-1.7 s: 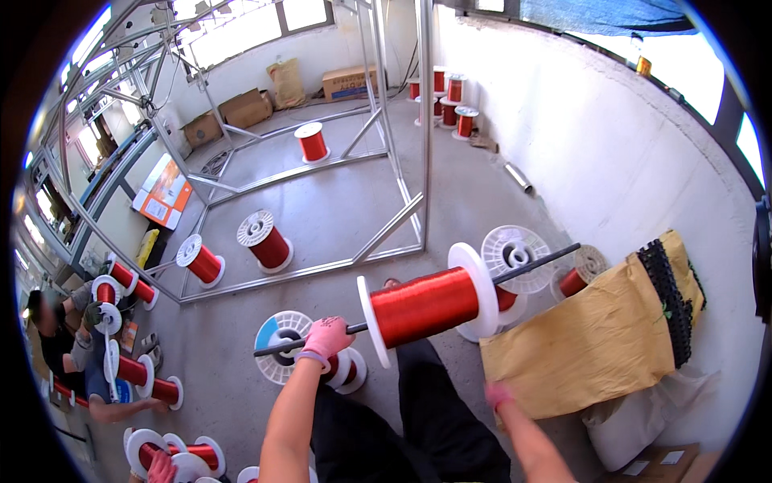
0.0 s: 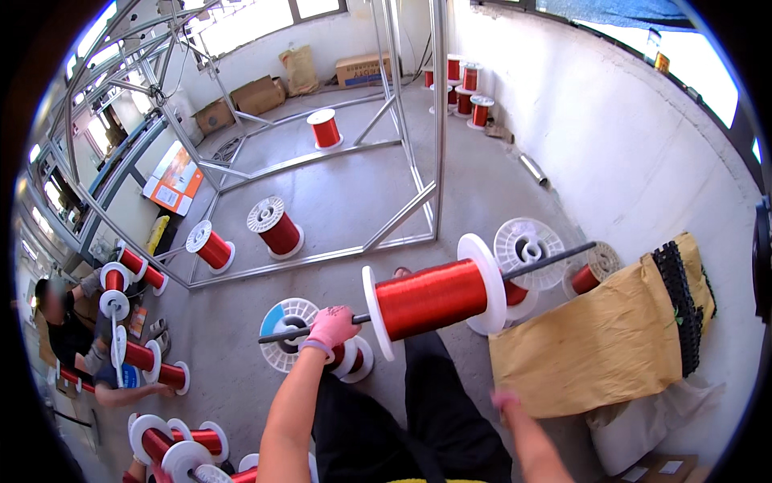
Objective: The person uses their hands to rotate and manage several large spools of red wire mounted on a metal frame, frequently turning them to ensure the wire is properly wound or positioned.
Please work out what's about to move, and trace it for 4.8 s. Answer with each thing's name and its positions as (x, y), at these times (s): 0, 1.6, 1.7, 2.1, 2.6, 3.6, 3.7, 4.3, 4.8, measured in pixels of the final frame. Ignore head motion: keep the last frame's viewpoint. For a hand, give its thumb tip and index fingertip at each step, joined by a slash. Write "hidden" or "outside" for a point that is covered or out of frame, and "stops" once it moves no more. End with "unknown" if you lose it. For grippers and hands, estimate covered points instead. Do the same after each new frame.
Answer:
right hand: (484, 375)/(492, 367) (477, 293)/(488, 278) (486, 372)/(492, 363) (497, 386)/(496, 380) (525, 302)/(522, 299) (502, 386)/(504, 380) (482, 392)/(483, 392) (515, 318)/(513, 317) (462, 238)/(478, 233)

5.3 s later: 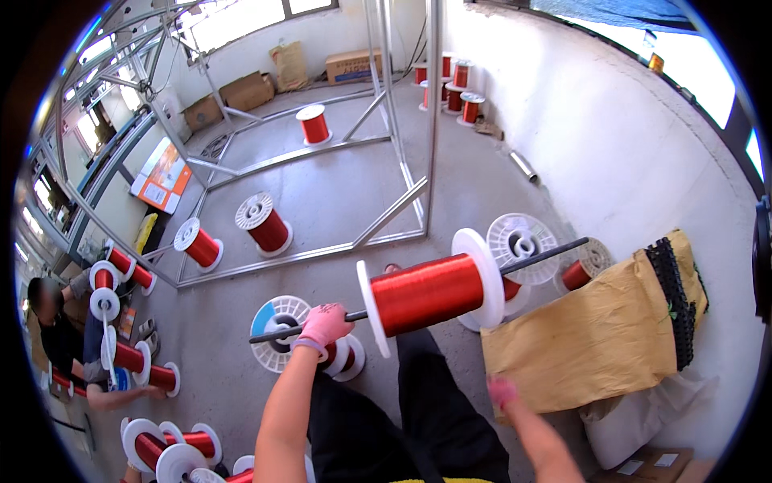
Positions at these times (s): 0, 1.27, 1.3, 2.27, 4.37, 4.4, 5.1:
right hand: (484, 373)/(488, 367) (456, 234)/(467, 232) (455, 234)/(466, 234) (483, 373)/(486, 362) (485, 389)/(488, 388) (486, 386)/(488, 386) (516, 242)/(518, 236)

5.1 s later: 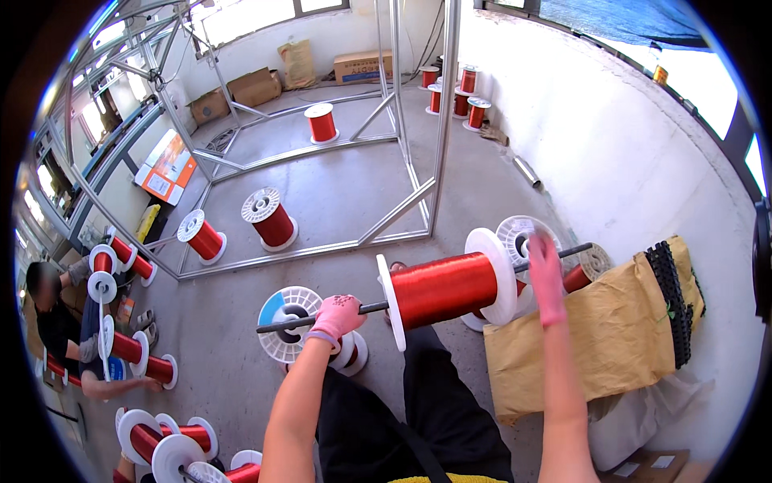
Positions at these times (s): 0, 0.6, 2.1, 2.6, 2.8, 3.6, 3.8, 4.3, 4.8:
left hand: (363, 316)/(356, 314) (359, 320)/(349, 319) (365, 316)/(356, 315) (359, 317)/(349, 317) (362, 319)/(351, 319) (373, 313)/(365, 309) (375, 310)/(368, 304) (373, 305)/(368, 305) (375, 303)/(369, 303)
right hand: (531, 243)/(533, 238) (491, 302)/(499, 293) (484, 234)/(496, 238) (488, 393)/(492, 391) (503, 363)/(504, 363) (504, 269)/(501, 265) (493, 263)/(492, 261) (496, 250)/(501, 246) (485, 228)/(492, 224)

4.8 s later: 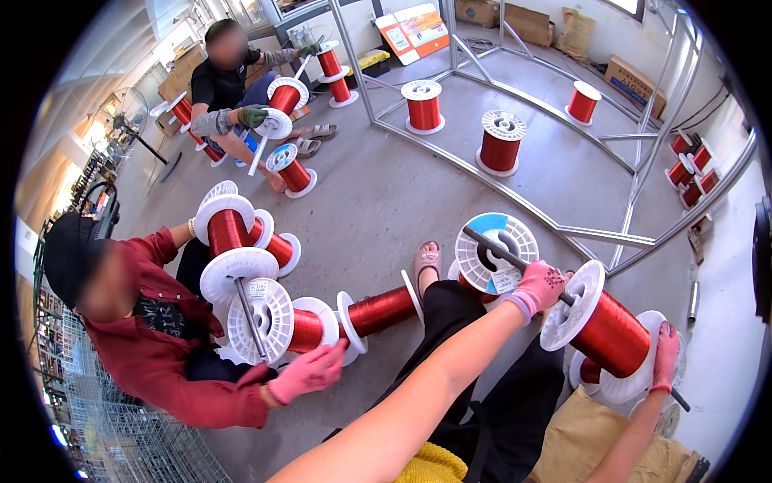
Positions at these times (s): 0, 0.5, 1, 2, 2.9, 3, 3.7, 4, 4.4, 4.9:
left hand: (557, 294)/(551, 289) (549, 294)/(539, 286) (544, 293)/(539, 281) (558, 304)/(567, 272) (499, 243)/(525, 233) (533, 255)/(541, 238) (612, 291)/(611, 268) (625, 289)/(611, 268) (629, 295)/(617, 272) (620, 294)/(613, 267)
right hand: (665, 321)/(667, 322) (547, 429)/(554, 425) (617, 411)/(617, 404) (664, 315)/(663, 317) (658, 312)/(658, 313) (657, 310)/(656, 311) (633, 336)/(622, 339) (585, 333)/(562, 331) (568, 338)/(564, 329) (665, 332)/(673, 332)

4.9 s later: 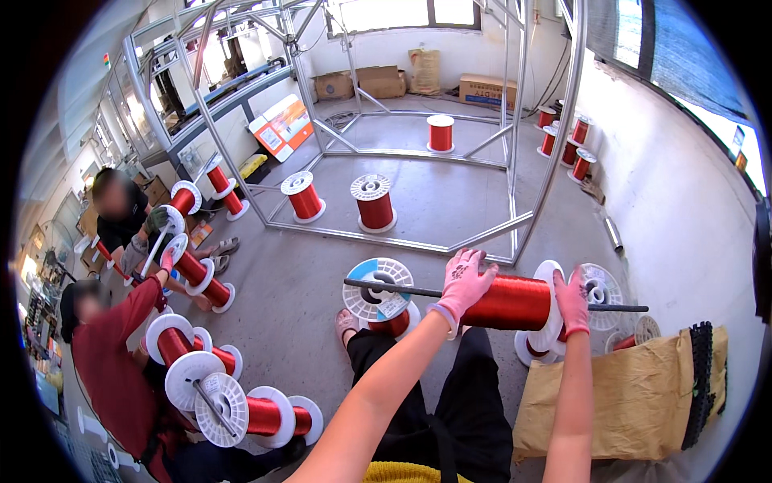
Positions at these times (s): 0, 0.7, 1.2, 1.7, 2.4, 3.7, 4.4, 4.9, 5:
left hand: (492, 267)/(479, 251) (443, 302)/(435, 292) stops

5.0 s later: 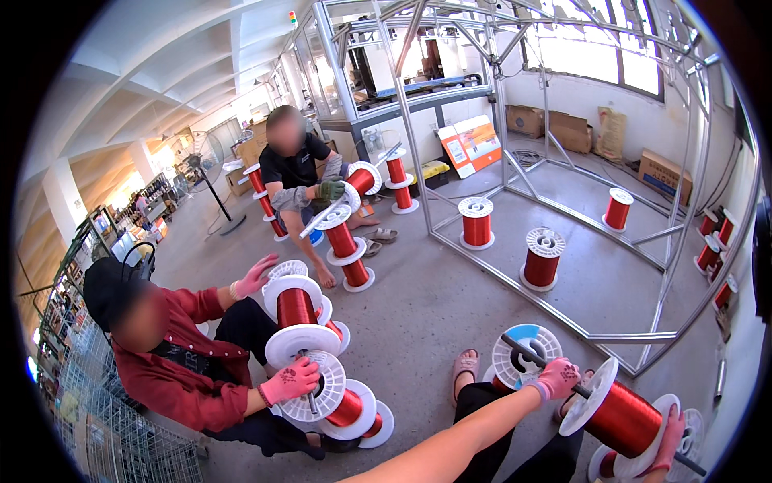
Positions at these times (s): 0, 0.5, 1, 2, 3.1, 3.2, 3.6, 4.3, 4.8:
right hand: (677, 404)/(673, 405) (678, 404)/(672, 404) (674, 395)/(678, 398) (694, 440)/(702, 435) (675, 400)/(677, 404) (673, 399)/(677, 402) (653, 436)/(662, 428) (690, 390)/(700, 394) (669, 399)/(667, 408)

